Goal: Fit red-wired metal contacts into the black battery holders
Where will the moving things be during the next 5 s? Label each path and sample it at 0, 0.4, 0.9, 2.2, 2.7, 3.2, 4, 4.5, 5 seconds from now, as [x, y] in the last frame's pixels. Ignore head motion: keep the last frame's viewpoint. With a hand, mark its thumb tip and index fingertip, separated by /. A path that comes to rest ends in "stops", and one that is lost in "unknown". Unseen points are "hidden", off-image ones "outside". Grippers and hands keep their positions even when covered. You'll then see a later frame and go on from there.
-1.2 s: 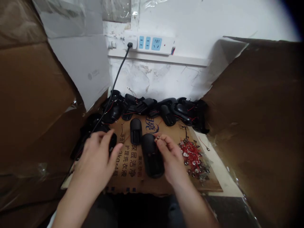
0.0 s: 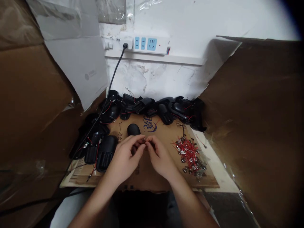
black battery holder: [134, 132] [134, 132] [134, 132] [150, 134] [148, 138] [149, 139] [151, 139] [157, 139] [156, 140]
red-wired metal contact: [144, 141] [141, 138] [139, 138] [127, 133] [138, 139] [140, 140] [141, 141] [144, 142] [143, 140]
left hand: [142, 145]/[146, 138] [141, 136]/[140, 135] [139, 135]/[138, 135] [129, 133]/[132, 131] [139, 141]/[140, 137] [139, 142]/[143, 139] [140, 144]/[143, 140] [144, 144]/[148, 144] [146, 143]/[147, 143]

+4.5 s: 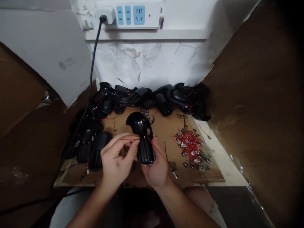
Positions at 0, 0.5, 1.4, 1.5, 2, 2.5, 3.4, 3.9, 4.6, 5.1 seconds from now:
red-wired metal contact: [134, 139] [132, 137] [135, 136] [135, 135] [134, 132] [134, 136] [133, 135] [134, 137] stops
left hand: [135, 141]/[139, 141] [136, 140]/[138, 140] [137, 141]/[139, 143] [137, 140]/[139, 141] [140, 141]/[136, 141] [136, 142]/[135, 140] [140, 144]/[136, 142] [139, 144]/[137, 141] [140, 146]/[136, 145] [141, 142]/[141, 139]
right hand: [153, 136]/[142, 142] [153, 138]/[141, 143] [152, 138]/[143, 144] [154, 138]/[144, 142] [152, 142]/[146, 145] [149, 147]/[146, 148] [151, 142]/[144, 148] [149, 144]/[143, 149] stops

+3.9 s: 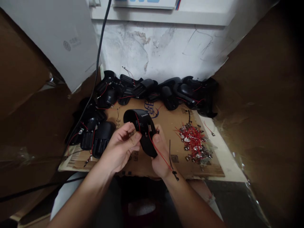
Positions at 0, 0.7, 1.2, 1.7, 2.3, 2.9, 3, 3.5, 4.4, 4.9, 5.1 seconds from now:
red-wired metal contact: [139, 126] [139, 127] [141, 126] [140, 130] [142, 127] [144, 124] [144, 124] [140, 129] [136, 132] [136, 133] [129, 124]
left hand: [145, 134]/[141, 131] [145, 136]/[141, 135] [147, 132]/[146, 129] [145, 134]/[148, 126] [147, 138]/[145, 131] [147, 136]/[147, 130] [143, 133]/[145, 126] [145, 134]/[146, 130] [140, 135]/[139, 135] [144, 136]/[140, 134] [137, 129]/[133, 132]
right hand: [155, 134]/[148, 139] [154, 135]/[148, 139] [153, 136]/[149, 139] [151, 143]/[148, 141] [157, 141]/[151, 142] [157, 140]/[150, 141] [160, 133]/[149, 135] [158, 131]/[150, 136] [156, 129]/[147, 136] [154, 133]/[150, 136] [158, 129]/[151, 134]

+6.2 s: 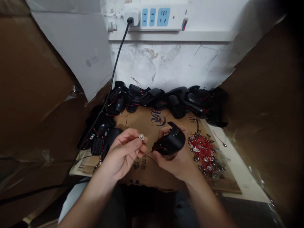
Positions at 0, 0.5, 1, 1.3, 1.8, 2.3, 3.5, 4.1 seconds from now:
black battery holder: [170, 140] [159, 142] [159, 141] [158, 142] [161, 142] [158, 141] [163, 141] [161, 147]
red-wired metal contact: [141, 137] [142, 137] [142, 137] [142, 139] [142, 136] [143, 140] [150, 140] [153, 148]
left hand: [143, 140]/[139, 136] [145, 141]/[141, 132] [148, 143]/[144, 135] [148, 144]/[144, 137] [147, 139]/[143, 134] [149, 141]/[149, 138] [151, 142]/[152, 139] [149, 146]/[157, 147]
right hand: [156, 149]/[169, 135] [147, 157]/[160, 137] [147, 157]/[157, 135] [146, 158]/[156, 138] [146, 157]/[157, 139] [148, 157]/[156, 138] [168, 135]/[152, 134] [164, 140]/[156, 143]

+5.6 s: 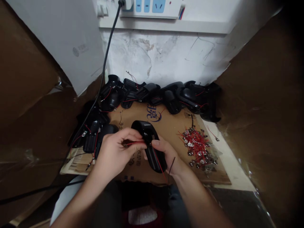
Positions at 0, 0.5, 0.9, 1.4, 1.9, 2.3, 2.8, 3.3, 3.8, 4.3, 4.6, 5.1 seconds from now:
black battery holder: hidden [158, 141] [164, 138] [164, 140] [157, 141] [153, 143] [153, 142] [150, 143] [151, 139] [145, 137] [144, 133] [145, 127]
red-wired metal contact: [140, 142] [150, 136] [157, 131] [157, 131] [149, 132] [149, 137] [149, 138] [149, 137] [145, 136] [215, 135] [218, 141] [221, 147]
left hand: [146, 144]/[142, 140] [145, 141]/[144, 140] [155, 152]/[165, 140] [154, 150]/[160, 141] [145, 140]/[151, 132] [147, 140]/[150, 142] [147, 140]/[151, 140] [145, 140]/[148, 143] [142, 136]/[145, 141] [214, 144]/[221, 150] [230, 148]/[236, 152] [212, 133]/[211, 134]

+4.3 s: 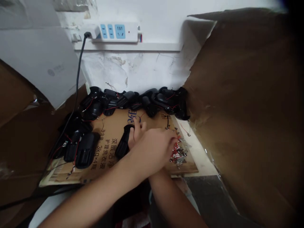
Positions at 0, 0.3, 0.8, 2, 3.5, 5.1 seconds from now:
black battery holder: [124, 142] [125, 138] [126, 133] [131, 148] [135, 135] [128, 139]
red-wired metal contact: [177, 134] [184, 138] [192, 144] stops
red-wired metal contact: [188, 133] hidden hidden [128, 133] [115, 129] [121, 142]
left hand: [174, 141]/[179, 145] [197, 144]/[202, 146] [186, 132]/[185, 133] [129, 135]/[124, 130] [113, 137]/[118, 132] [118, 142]/[124, 139]
right hand: [130, 129]/[132, 117] [134, 127]/[132, 120] [123, 129]/[131, 121] [127, 141]/[132, 139] [130, 127]/[135, 126] [132, 128]/[126, 132]

